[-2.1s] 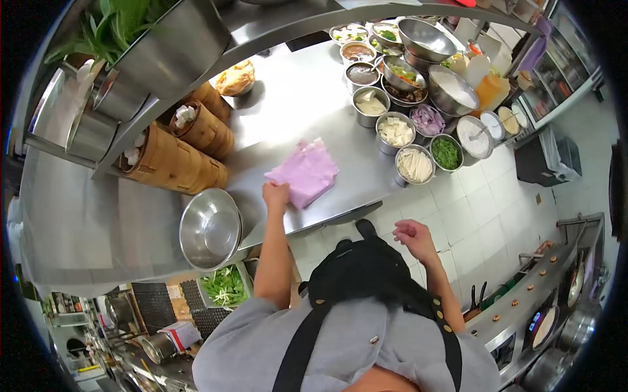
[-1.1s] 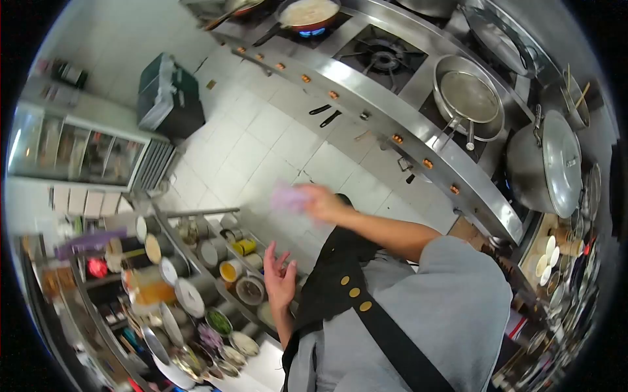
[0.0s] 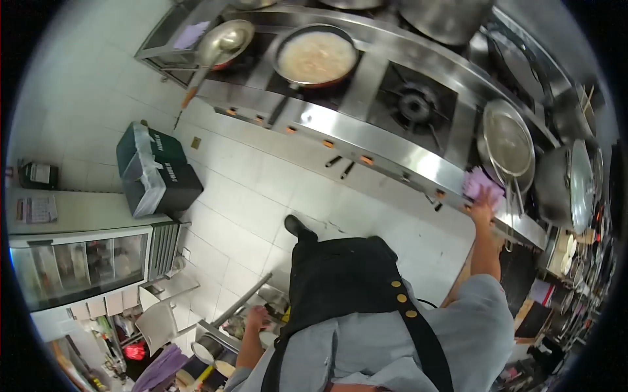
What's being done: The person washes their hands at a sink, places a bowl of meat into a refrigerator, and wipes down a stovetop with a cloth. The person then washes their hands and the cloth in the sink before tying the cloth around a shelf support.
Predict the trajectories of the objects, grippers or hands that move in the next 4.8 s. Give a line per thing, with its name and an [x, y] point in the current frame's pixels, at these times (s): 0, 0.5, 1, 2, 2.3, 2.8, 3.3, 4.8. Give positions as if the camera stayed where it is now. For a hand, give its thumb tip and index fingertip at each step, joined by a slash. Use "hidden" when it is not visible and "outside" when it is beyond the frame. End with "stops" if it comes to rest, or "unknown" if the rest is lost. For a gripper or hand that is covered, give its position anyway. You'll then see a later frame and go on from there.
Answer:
frayed purple cloth with holes: [190, 35] [190, 35] [190, 35] [203, 8] [201, 9] [202, 5] [214, 24] [163, 50]
left hand: [271, 320]/[270, 313] [189, 243]/[188, 240] [153, 183]/[153, 181] [134, 59]/[131, 59] [152, 32]/[148, 29] [167, 14]/[165, 11] stops
right hand: [473, 203]/[480, 186] [216, 162]/[212, 157] [159, 51]/[160, 51] [193, 8]/[196, 3] [194, 4]/outside [197, 1]/[199, 3] [201, 23]/[204, 23] [165, 39]/[165, 42]

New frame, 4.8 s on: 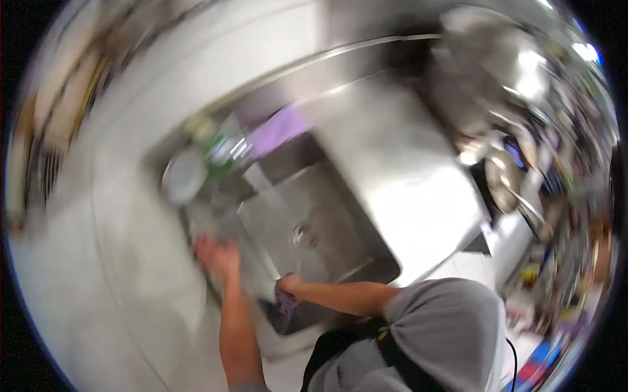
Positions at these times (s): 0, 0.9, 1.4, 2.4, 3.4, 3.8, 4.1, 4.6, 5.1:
frayed purple cloth with holes: [285, 297] [275, 217] [289, 195] [270, 212] [295, 220] [283, 212] [265, 234] [291, 212] [280, 206]
left hand: [227, 240]/[213, 234] [262, 200]/[269, 193] [278, 173]/[288, 177] [263, 191]/[271, 187] [298, 179]/[291, 188] [288, 182]/[296, 180] [253, 215]/[263, 206] [288, 177]/[291, 170] [281, 179]/[274, 171]
right hand: [275, 281]/[276, 284] [254, 174]/[260, 173] [257, 194]/[265, 181] [270, 196]/[271, 190] [294, 188]/[279, 197] [285, 195]/[290, 193] [238, 171]/[239, 170] [268, 192]/[268, 189] [236, 164]/[223, 156]

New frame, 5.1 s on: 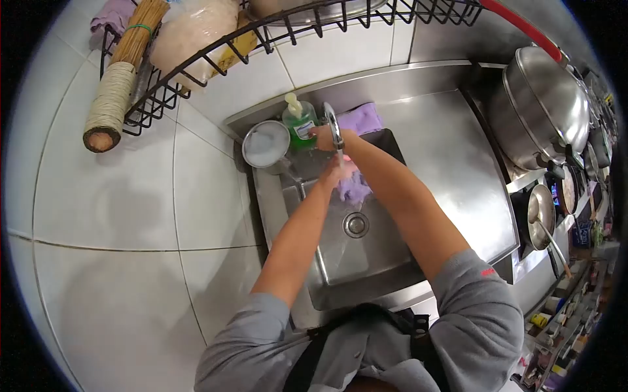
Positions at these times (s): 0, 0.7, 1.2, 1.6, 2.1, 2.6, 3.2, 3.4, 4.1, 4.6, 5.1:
frayed purple cloth with holes: [353, 187] [349, 213] [394, 229] [404, 250] [382, 229] [385, 162] [355, 153] [356, 174] [423, 239] [520, 208] [476, 227]
left hand: [358, 165]/[351, 157] [336, 204]/[350, 206] [399, 233]/[396, 226] [418, 236]/[404, 239] [398, 225]/[396, 222] [396, 123]/[386, 142] [346, 132]/[350, 132] [354, 156]/[354, 158] [407, 218]/[408, 213] [503, 192]/[502, 179] [479, 258]/[475, 238]
right hand: [320, 142]/[308, 132] [341, 211]/[346, 212] [401, 217]/[387, 217] [418, 244]/[402, 245] [397, 211]/[384, 218] [385, 128]/[370, 140] [355, 149]/[361, 154] [354, 174]/[361, 175] [428, 234]/[434, 216] [543, 184]/[546, 178] [516, 263]/[515, 257]

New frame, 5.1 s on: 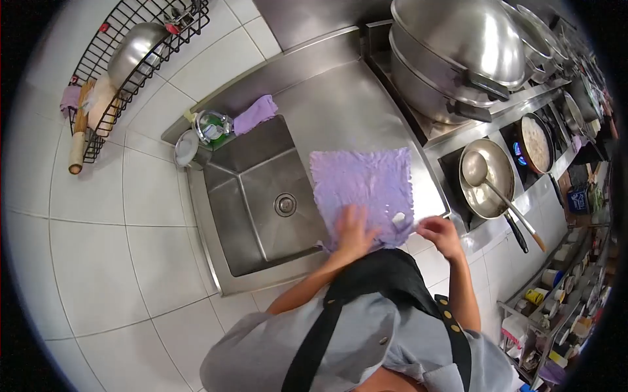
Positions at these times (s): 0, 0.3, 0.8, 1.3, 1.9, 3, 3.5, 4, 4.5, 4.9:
frayed purple cloth with holes: [362, 194] [314, 111] [413, 185] [240, 278] [205, 183] [282, 195] [286, 217] [261, 221] [250, 220] [278, 236]
left hand: [372, 228]/[362, 206] [331, 108]/[315, 97] [425, 216]/[427, 194] [254, 279]/[241, 268] [210, 178]/[210, 180] [285, 211]/[290, 196] [290, 205]/[290, 213] [265, 219]/[274, 218] [239, 224]/[250, 216] [240, 224]/[240, 213]
right hand: [420, 234]/[420, 226] [456, 269]/[457, 268] [449, 249]/[447, 244] [398, 234]/[390, 223] [275, 257]/[277, 252] [299, 181]/[279, 176] [286, 214]/[287, 218] [234, 193]/[241, 177] [245, 235]/[256, 209] [291, 245]/[293, 230]

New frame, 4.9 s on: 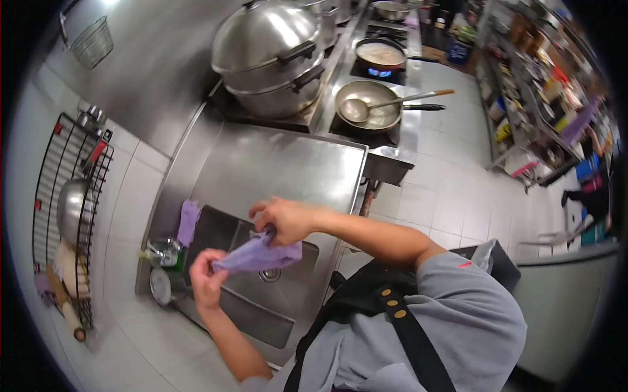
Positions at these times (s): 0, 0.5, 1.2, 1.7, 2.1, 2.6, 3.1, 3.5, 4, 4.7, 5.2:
frayed purple cloth with holes: [260, 254] [287, 184] [318, 199] [304, 109] [245, 16] [270, 15] [275, 13] stops
left hand: [228, 269]/[221, 259] [176, 214]/[168, 202] [301, 264]/[294, 266] [184, 137]/[174, 136] [179, 1]/[167, 5] [249, 25]/[236, 14] [297, 5]/outside [519, 124]/[517, 119] [571, 130]/[568, 126] [590, 122]/[589, 121] [591, 125]/[590, 127]
right hand: [270, 245]/[261, 232] [308, 161]/[294, 155] [358, 158]/[350, 158] [345, 37]/[343, 32] outside [331, 27]/[324, 18] [463, 247]/[463, 246] [494, 218]/[494, 216] [527, 206]/[527, 206] [584, 151]/[584, 154] [596, 104]/[596, 105]

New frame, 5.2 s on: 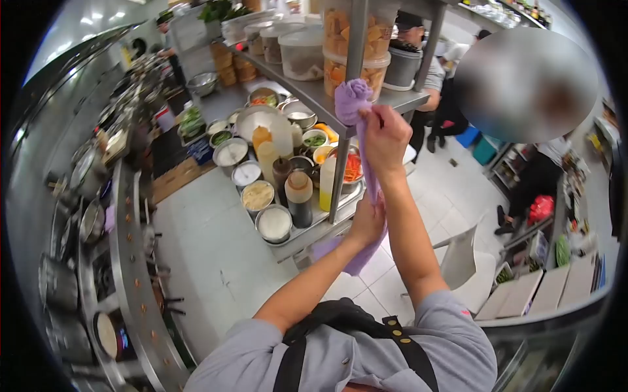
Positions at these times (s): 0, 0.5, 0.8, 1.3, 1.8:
long knotted purple towel: [365, 167] [364, 217] [370, 163] [384, 211] [345, 170]
left hand: [382, 192]/[384, 184] [382, 249]/[392, 226] [376, 211]/[380, 200] [375, 179]/[395, 180] [356, 198]/[361, 201]
right hand: [366, 112]/[372, 112] [418, 117]/[390, 87] [390, 213]/[388, 197] [389, 236]/[370, 233] [348, 247]/[338, 238]

